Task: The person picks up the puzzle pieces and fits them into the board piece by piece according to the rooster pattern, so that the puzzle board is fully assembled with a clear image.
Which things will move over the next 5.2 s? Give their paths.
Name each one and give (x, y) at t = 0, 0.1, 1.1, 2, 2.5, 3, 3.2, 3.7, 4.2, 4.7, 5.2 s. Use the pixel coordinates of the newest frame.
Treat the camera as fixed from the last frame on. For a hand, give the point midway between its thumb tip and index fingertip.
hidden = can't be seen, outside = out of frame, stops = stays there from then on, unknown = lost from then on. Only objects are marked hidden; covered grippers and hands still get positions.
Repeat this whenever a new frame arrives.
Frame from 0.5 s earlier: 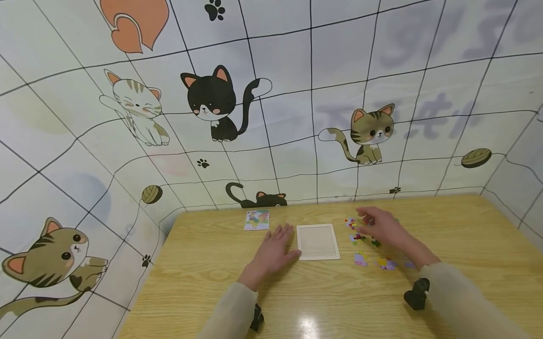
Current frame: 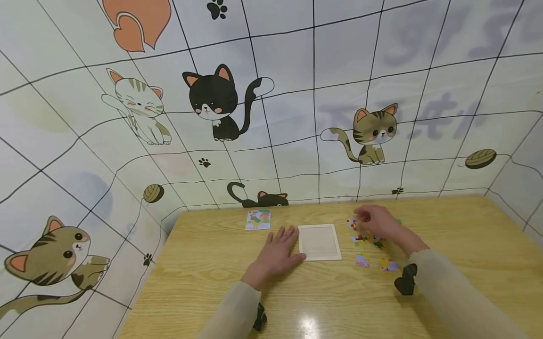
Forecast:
puzzle piece with sun and rooster head: (353, 224) (353, 224) (352, 223) (353, 224) (336, 222) (311, 232) stops
right hand: (359, 220) (359, 220) (356, 224) (356, 222) (340, 219) (316, 230) (314, 230) (313, 230) (312, 229) (311, 234) (311, 235)

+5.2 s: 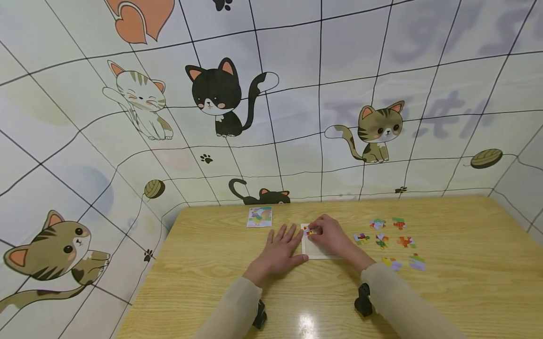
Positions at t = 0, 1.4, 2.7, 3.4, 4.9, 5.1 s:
blue and green puzzle piece: (378, 224) (378, 224) (377, 223) (372, 223) (319, 229) (319, 229)
right hand: (313, 234) (381, 219) (379, 225) (374, 224) (326, 227) (325, 227)

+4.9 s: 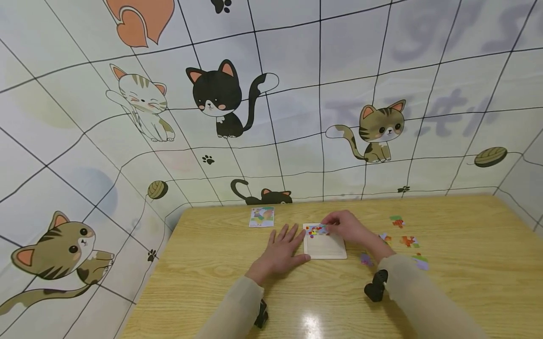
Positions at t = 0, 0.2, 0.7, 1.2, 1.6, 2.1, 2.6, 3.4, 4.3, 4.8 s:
right hand: (327, 227) (327, 227) (325, 227) (324, 229) (323, 231) (323, 231) (350, 217) (399, 212) (401, 218) (401, 221)

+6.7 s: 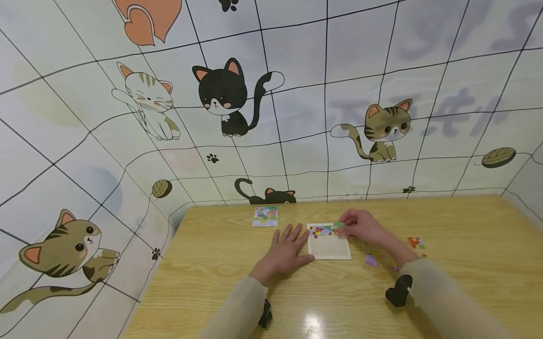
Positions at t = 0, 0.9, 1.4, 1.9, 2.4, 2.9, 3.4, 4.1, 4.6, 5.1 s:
puzzle piece with purple and yellow stripes: (368, 238) (368, 238) (368, 238) (368, 238) (368, 238) (368, 238) (368, 237) (368, 237) (369, 232) (356, 227)
right hand: (343, 227) (341, 229) (339, 230) (339, 230) (355, 226) (371, 230) (373, 237) (375, 239) (375, 233) (360, 227)

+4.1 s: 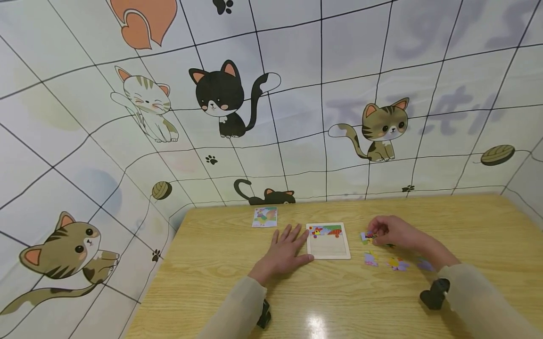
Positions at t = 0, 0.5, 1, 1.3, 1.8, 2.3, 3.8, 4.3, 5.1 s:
puzzle piece with purple and yellow stripes: (367, 236) (368, 231) (355, 227) (337, 230) (320, 234) (316, 237) stops
right hand: (374, 239) (374, 232) (359, 226) (345, 230) (329, 234) (322, 237) (318, 240) (318, 240) (335, 230)

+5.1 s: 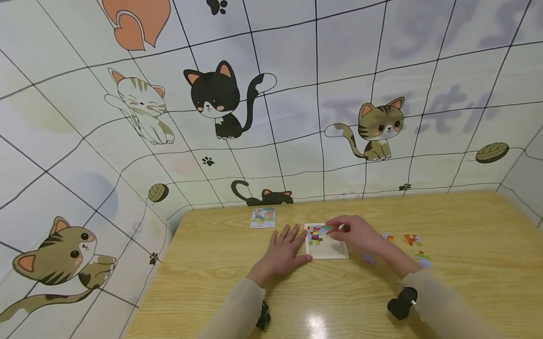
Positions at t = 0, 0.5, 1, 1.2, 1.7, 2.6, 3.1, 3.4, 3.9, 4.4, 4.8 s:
multicolored puzzle piece with green wing: (388, 237) (388, 237) (387, 237) (387, 238) (386, 237) (353, 235) (335, 239) (325, 238) stops
right hand: (333, 230) (384, 231) (388, 239) (388, 241) (388, 238) (355, 231) (337, 233) (330, 233) (327, 233) (327, 233) (326, 241)

